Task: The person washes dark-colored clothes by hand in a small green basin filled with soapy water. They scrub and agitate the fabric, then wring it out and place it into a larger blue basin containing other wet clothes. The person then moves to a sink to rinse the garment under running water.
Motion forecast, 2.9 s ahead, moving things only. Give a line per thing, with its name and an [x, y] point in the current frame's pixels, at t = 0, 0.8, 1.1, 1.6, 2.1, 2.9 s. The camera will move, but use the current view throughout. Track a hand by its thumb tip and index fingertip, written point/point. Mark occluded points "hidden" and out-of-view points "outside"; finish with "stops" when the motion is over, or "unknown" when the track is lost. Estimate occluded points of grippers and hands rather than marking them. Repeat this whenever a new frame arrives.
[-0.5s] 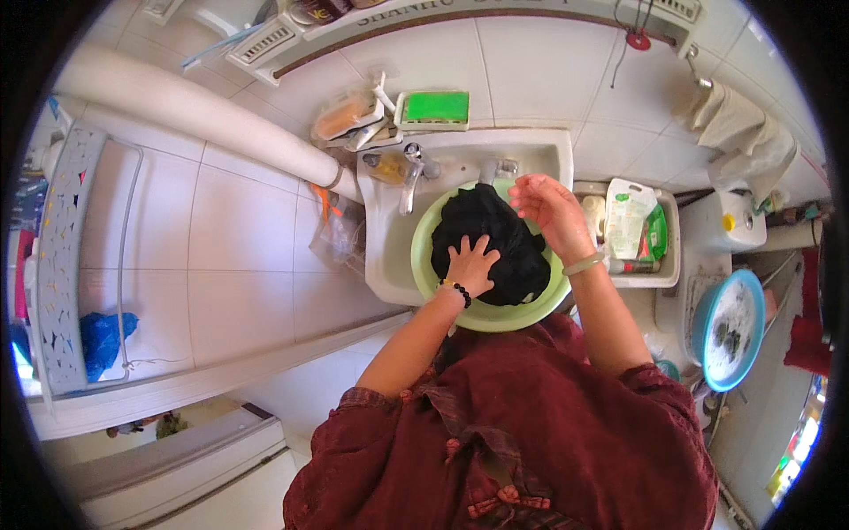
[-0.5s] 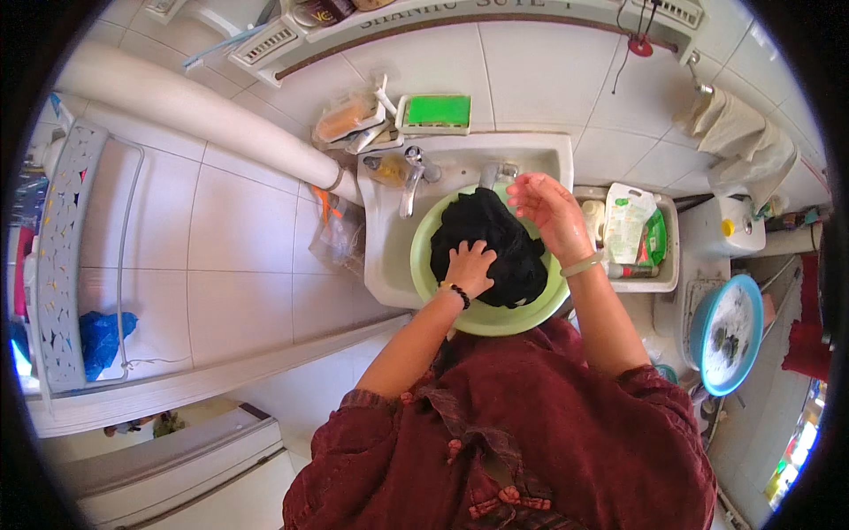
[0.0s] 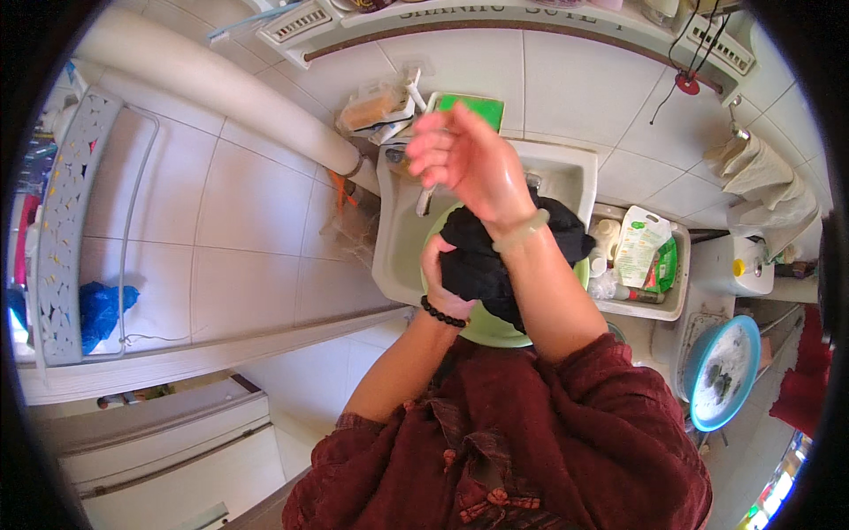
black garment: [499, 265] [496, 273] [518, 267] [543, 266] [494, 289] [500, 262]
left hand: [447, 239]/[474, 212] [507, 168]/[502, 168] [517, 168]/[563, 166] [514, 174]/[524, 174] [494, 271]/[495, 244] [462, 248]/[455, 235]
right hand: [474, 112]/[437, 125] [490, 257]/[496, 226] [507, 252]/[520, 221] [525, 247]/[537, 216] [474, 289]/[461, 250] [555, 279]/[540, 275]

